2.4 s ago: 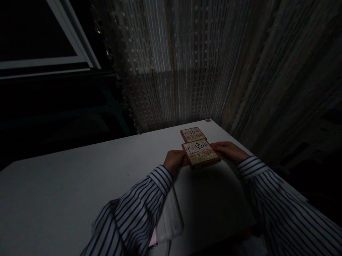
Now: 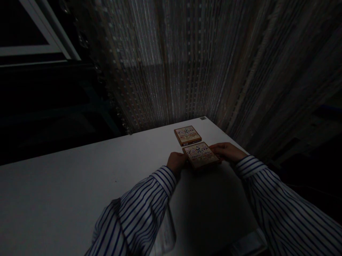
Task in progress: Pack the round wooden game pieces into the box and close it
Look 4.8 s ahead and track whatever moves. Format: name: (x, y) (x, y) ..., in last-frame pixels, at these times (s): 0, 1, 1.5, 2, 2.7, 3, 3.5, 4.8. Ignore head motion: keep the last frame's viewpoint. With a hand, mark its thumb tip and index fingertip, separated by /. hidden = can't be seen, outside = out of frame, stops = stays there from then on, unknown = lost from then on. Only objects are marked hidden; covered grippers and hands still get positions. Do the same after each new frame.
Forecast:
right hand: (211, 152)/(208, 150) (210, 152)/(208, 151) (210, 152)/(208, 151) (210, 152)/(208, 152) (206, 159)/(203, 149) (205, 160)/(203, 150) (202, 154)/(200, 145) (215, 168)/(211, 154)

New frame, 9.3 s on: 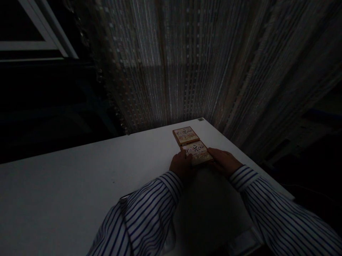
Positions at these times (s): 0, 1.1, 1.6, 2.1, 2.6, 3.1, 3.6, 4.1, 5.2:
left hand: (196, 169)/(191, 155) (199, 166)/(194, 152) (199, 165)/(193, 150) (197, 164)/(193, 149) (189, 150)/(184, 141) (187, 147)/(181, 136) (186, 149)/(182, 139) (186, 148)/(183, 140) (191, 162)/(182, 137)
right hand: (210, 163)/(207, 150) (202, 153)/(199, 144) (200, 153)/(196, 143) (198, 147)/(195, 139) (197, 146)/(193, 138) (197, 139)/(194, 131) (194, 142)/(191, 135) (200, 143)/(195, 136) (200, 142)/(195, 136)

